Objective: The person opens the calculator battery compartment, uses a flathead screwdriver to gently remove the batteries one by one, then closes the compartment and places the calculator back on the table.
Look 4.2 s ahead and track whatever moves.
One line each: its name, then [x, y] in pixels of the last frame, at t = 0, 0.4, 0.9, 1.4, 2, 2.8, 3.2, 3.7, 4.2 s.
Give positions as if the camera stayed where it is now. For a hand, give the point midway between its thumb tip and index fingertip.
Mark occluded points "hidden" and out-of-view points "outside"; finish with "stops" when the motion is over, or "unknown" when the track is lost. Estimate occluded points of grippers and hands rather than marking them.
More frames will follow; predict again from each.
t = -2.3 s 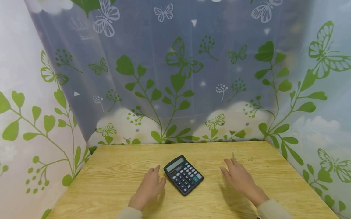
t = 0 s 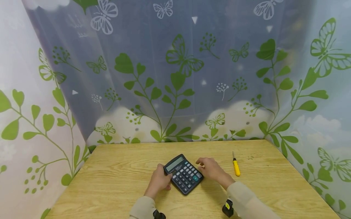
left hand: [169, 168] [170, 165] [172, 162] [173, 162] [174, 161] [175, 160] [175, 161] [174, 160] [172, 159]
right hand: [196, 163] [196, 161] [196, 160] [196, 159] [196, 158] [196, 157] stops

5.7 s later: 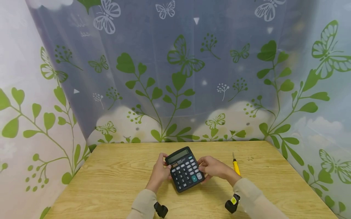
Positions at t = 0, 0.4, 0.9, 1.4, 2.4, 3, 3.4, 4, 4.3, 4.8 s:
black desktop calculator: [185, 170] [185, 170] [186, 169] [188, 170] [195, 171] [195, 173] [193, 173] [189, 172] [190, 179] [190, 178]
left hand: [170, 159] [171, 160] [172, 161] [174, 158] [181, 153] [186, 153] [186, 156] [186, 158] [184, 160] [182, 161]
right hand: [196, 164] [196, 164] [196, 162] [196, 162] [205, 163] [200, 166] unknown

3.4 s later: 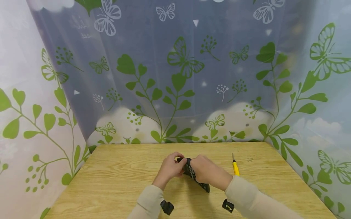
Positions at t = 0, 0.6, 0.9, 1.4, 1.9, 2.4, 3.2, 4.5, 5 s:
left hand: [186, 156] [186, 158] [184, 161] [182, 162] stops

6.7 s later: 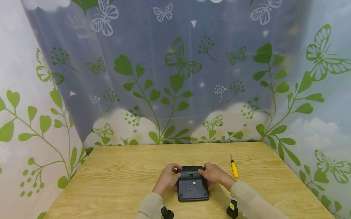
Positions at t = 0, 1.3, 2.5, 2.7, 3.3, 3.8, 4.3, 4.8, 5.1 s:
right hand: [200, 168] [199, 170] [199, 172] [198, 173] [196, 173] stops

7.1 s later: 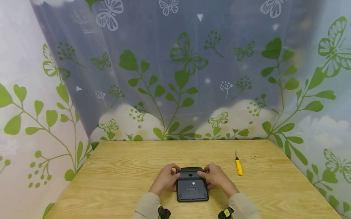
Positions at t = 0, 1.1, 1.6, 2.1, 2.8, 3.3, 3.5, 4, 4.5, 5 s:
right hand: [199, 169] [200, 169] [200, 169] [193, 167] [189, 170] stops

